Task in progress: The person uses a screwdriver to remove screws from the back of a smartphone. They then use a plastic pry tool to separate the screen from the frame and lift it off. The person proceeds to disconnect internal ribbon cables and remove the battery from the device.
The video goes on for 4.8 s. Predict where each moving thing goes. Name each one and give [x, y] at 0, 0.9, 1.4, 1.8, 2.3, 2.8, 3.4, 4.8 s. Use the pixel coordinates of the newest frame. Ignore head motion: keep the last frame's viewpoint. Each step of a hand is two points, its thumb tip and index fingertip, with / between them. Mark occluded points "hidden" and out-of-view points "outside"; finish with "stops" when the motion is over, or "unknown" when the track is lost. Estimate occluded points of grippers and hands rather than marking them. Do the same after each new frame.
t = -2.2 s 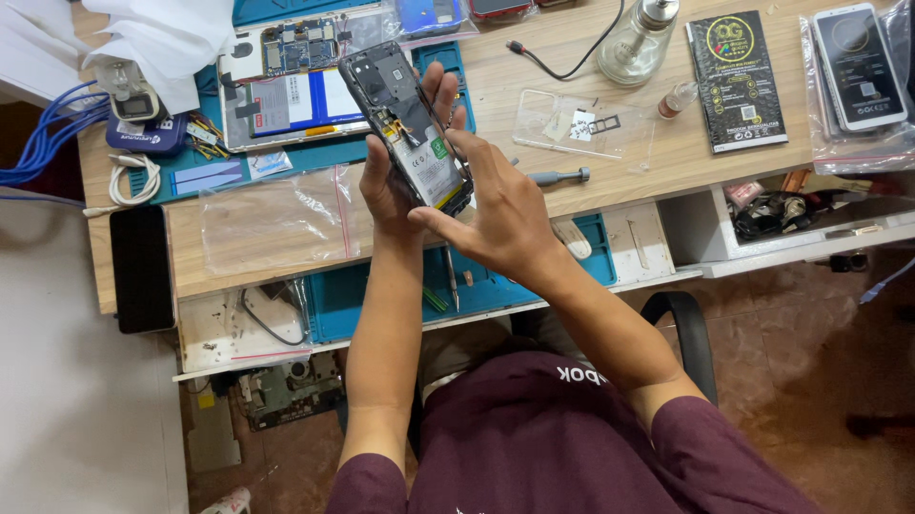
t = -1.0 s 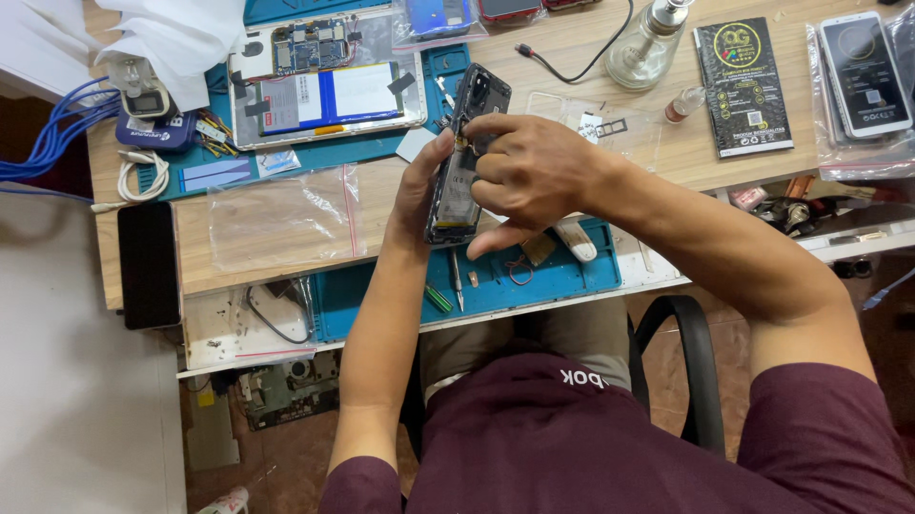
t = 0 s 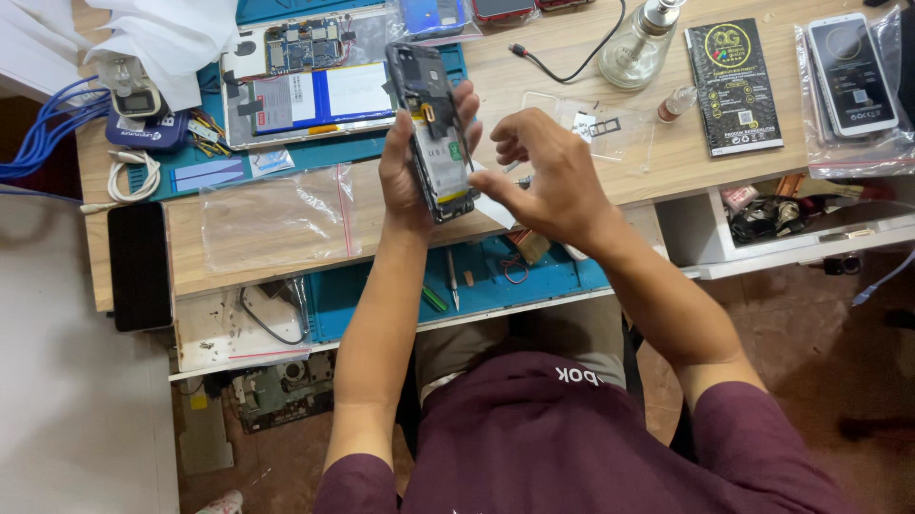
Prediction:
opened smartphone body: [432, 134] [437, 133] [426, 137] [439, 140] [464, 151] [477, 163] [483, 163] [445, 141]
black phone back frame: [433, 128] [458, 108] [591, 108] [589, 115] stops
silver battery with yellow edges: [442, 161] [452, 157] [431, 149] [443, 154] [465, 168] [476, 181] [481, 182] [449, 157]
left hand: [405, 124]/[448, 86] [413, 117]/[433, 82] [382, 116]/[440, 78] [403, 115]/[435, 80] [432, 122]/[484, 100] [450, 130]/[508, 117] [455, 130]/[515, 120] [407, 120]/[452, 93]
right hand: [470, 184]/[498, 154] [485, 189]/[514, 119] [614, 178]/[653, 93] [617, 183]/[643, 100] [611, 196]/[593, 218] [634, 166]/[551, 214] [680, 107]/[567, 178] [473, 189]/[472, 144]

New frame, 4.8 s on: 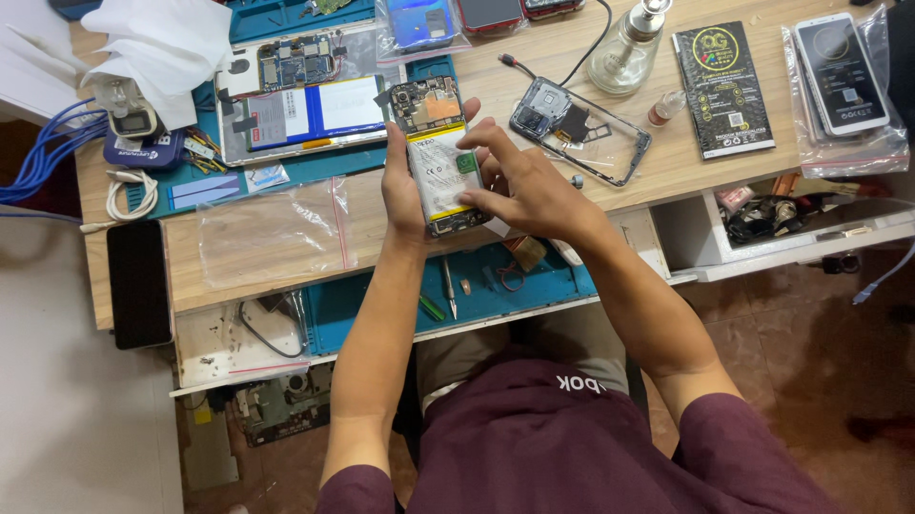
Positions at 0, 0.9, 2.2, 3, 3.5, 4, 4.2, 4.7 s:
opened smartphone body: [439, 157] [447, 163] [424, 147] [426, 163] [427, 165] [451, 165] [478, 200] [483, 169]
silver battery with yellow edges: [443, 173] [451, 178] [439, 163] [439, 176] [446, 178] [472, 171] [501, 195] [485, 152]
left hand: [400, 138]/[445, 110] [403, 135]/[458, 112] [384, 170]/[404, 106] [383, 174]/[409, 114] [386, 187]/[390, 124] [363, 207]/[401, 150] [366, 159]/[473, 158] [464, 168]/[486, 124]
right hand: [467, 204]/[464, 160] [467, 205]/[472, 184] [455, 155]/[459, 151] [485, 137]/[477, 148] [467, 154]/[462, 156] [490, 138]/[488, 147] [492, 156]/[496, 163] [479, 152]/[489, 100]

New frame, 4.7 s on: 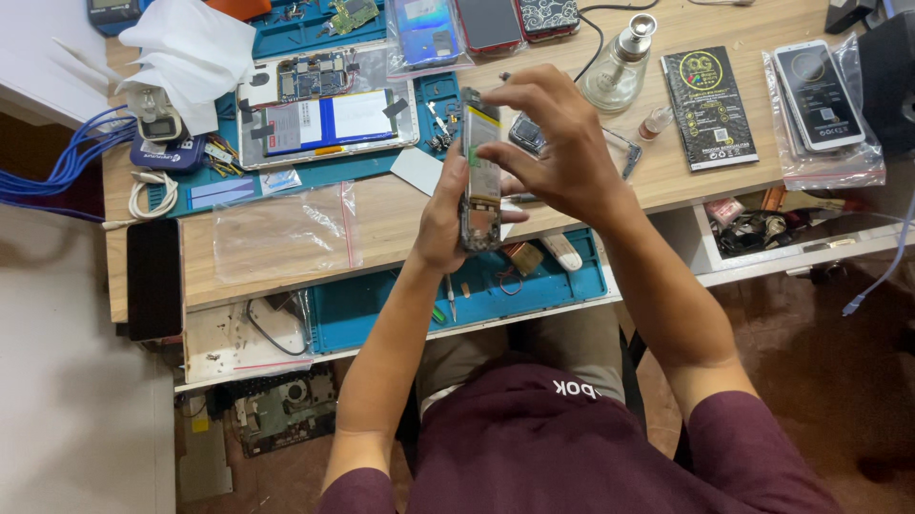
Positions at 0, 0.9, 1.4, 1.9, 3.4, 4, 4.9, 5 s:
opened smartphone body: [482, 170] [477, 174] [490, 177] [485, 188] [470, 180] [471, 180] [453, 167] [455, 164]
silver battery with yellow edges: [485, 154] [479, 164] hidden hidden [475, 157] [477, 156] [501, 138] [503, 138]
left hand: [465, 169]/[486, 131] [479, 174]/[476, 126] [499, 176]/[493, 135] [491, 176]/[495, 146] [470, 161]/[490, 139] [474, 166]/[492, 144] [462, 151]/[472, 134] [454, 149]/[465, 142]
right hand: [478, 153]/[488, 106] [491, 185]/[495, 206] [500, 195]/[505, 212] [491, 193]/[500, 217] [476, 176]/[480, 198] [479, 181]/[483, 201] [529, 137]/[524, 111] [529, 138]/[520, 104]

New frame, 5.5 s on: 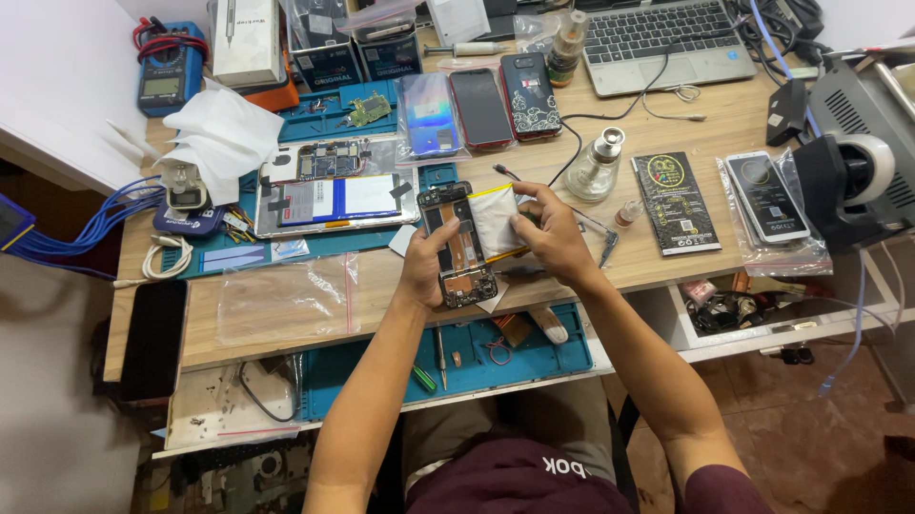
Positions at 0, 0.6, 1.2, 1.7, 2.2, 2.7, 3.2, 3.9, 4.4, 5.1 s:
opened smartphone body: [457, 244] [461, 241] [469, 246] [445, 242] [449, 243] [451, 241] [457, 238] [466, 220] [494, 259] [475, 229]
silver battery with yellow edges: [497, 223] [496, 222] [498, 231] [566, 177] [565, 188] [537, 208] [531, 216] stops
left hand: [462, 225]/[467, 224] [463, 222]/[463, 212] [471, 225]/[471, 213] [440, 225]/[441, 213] [447, 227]/[444, 213] [444, 236]/[442, 211] [452, 240]/[447, 211] [461, 233]/[450, 199] [394, 220]/[473, 249] [445, 229]/[482, 219]
right hand: [514, 228]/[510, 195] [504, 223]/[502, 190] [494, 228]/[482, 191] [573, 173]/[567, 160] [544, 214]/[562, 173] [527, 235]/[532, 193] [521, 241]/[528, 201] [505, 230]/[496, 210] [507, 230]/[503, 211] [494, 238]/[492, 244]

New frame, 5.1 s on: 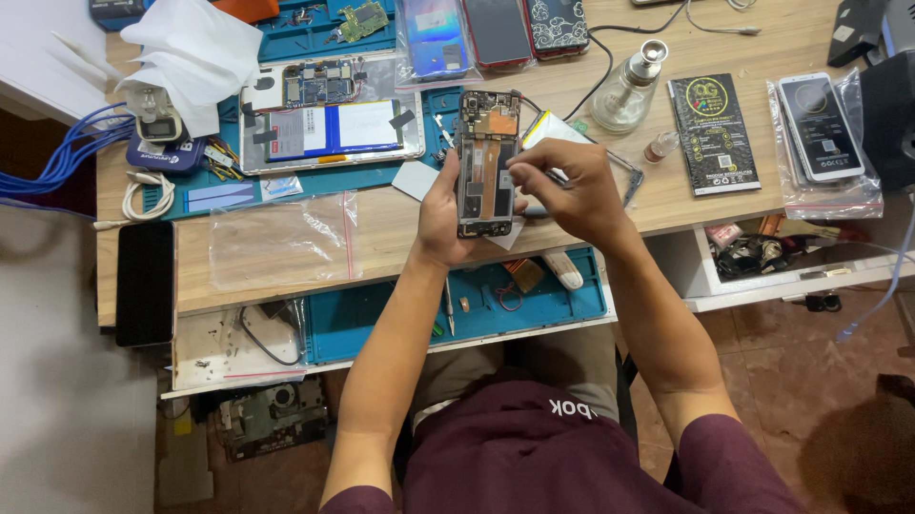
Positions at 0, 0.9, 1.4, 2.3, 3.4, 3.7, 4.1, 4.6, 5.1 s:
opened smartphone body: [488, 163] [489, 161] [477, 160] [467, 153] [476, 161] [466, 159] [469, 156] [469, 162] [464, 168]
left hand: [454, 163]/[496, 151] [473, 175]/[474, 132] [462, 167]/[466, 124] [451, 162]/[457, 120] [459, 163]/[475, 122] [460, 162]/[471, 125] [479, 161]/[476, 129] [471, 159]/[475, 131] [492, 175]/[473, 134]
right hand: [511, 173]/[509, 179] [487, 168]/[489, 174] [491, 168]/[490, 176] [481, 198]/[495, 162] [494, 203]/[501, 169] [484, 205]/[499, 166] [494, 206]/[499, 170] [505, 196]/[510, 150] [520, 189]/[532, 151]

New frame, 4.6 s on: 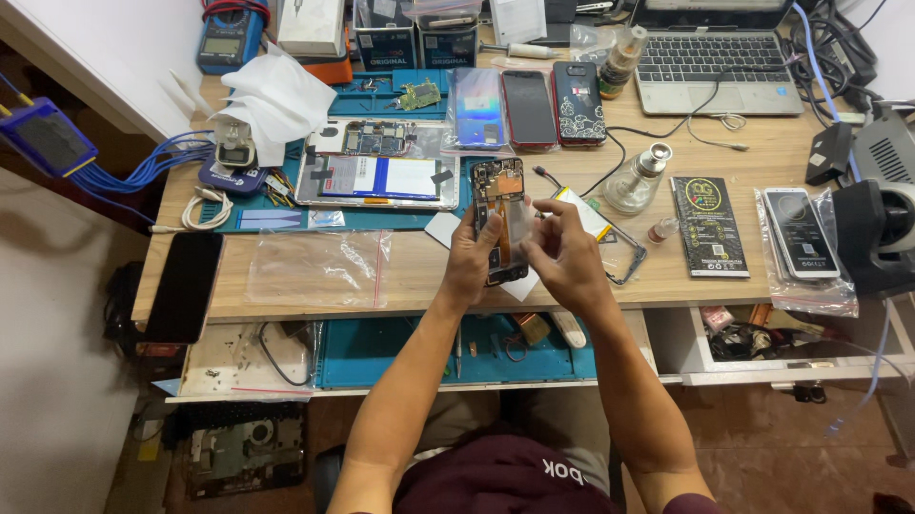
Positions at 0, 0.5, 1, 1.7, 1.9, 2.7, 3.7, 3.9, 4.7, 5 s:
opened smartphone body: [500, 220] [495, 225] [504, 231] [507, 233] [509, 233] stops
left hand: [505, 218]/[510, 195] [519, 234]/[507, 198] [523, 237]/[516, 214] [530, 239]/[522, 219] [530, 249]/[523, 229] [520, 245]/[528, 222] [478, 219]/[521, 211] [478, 221]/[523, 215] [478, 217]/[522, 207] [482, 217]/[529, 213]
right hand: [527, 253]/[536, 216] [540, 250]/[553, 219] [545, 232]/[533, 268] [559, 242]/[526, 265] [561, 240]/[524, 262] [539, 216]/[535, 222] [515, 233]/[507, 223] [519, 235]/[506, 222] [515, 247]/[512, 244] [516, 247]/[514, 244]

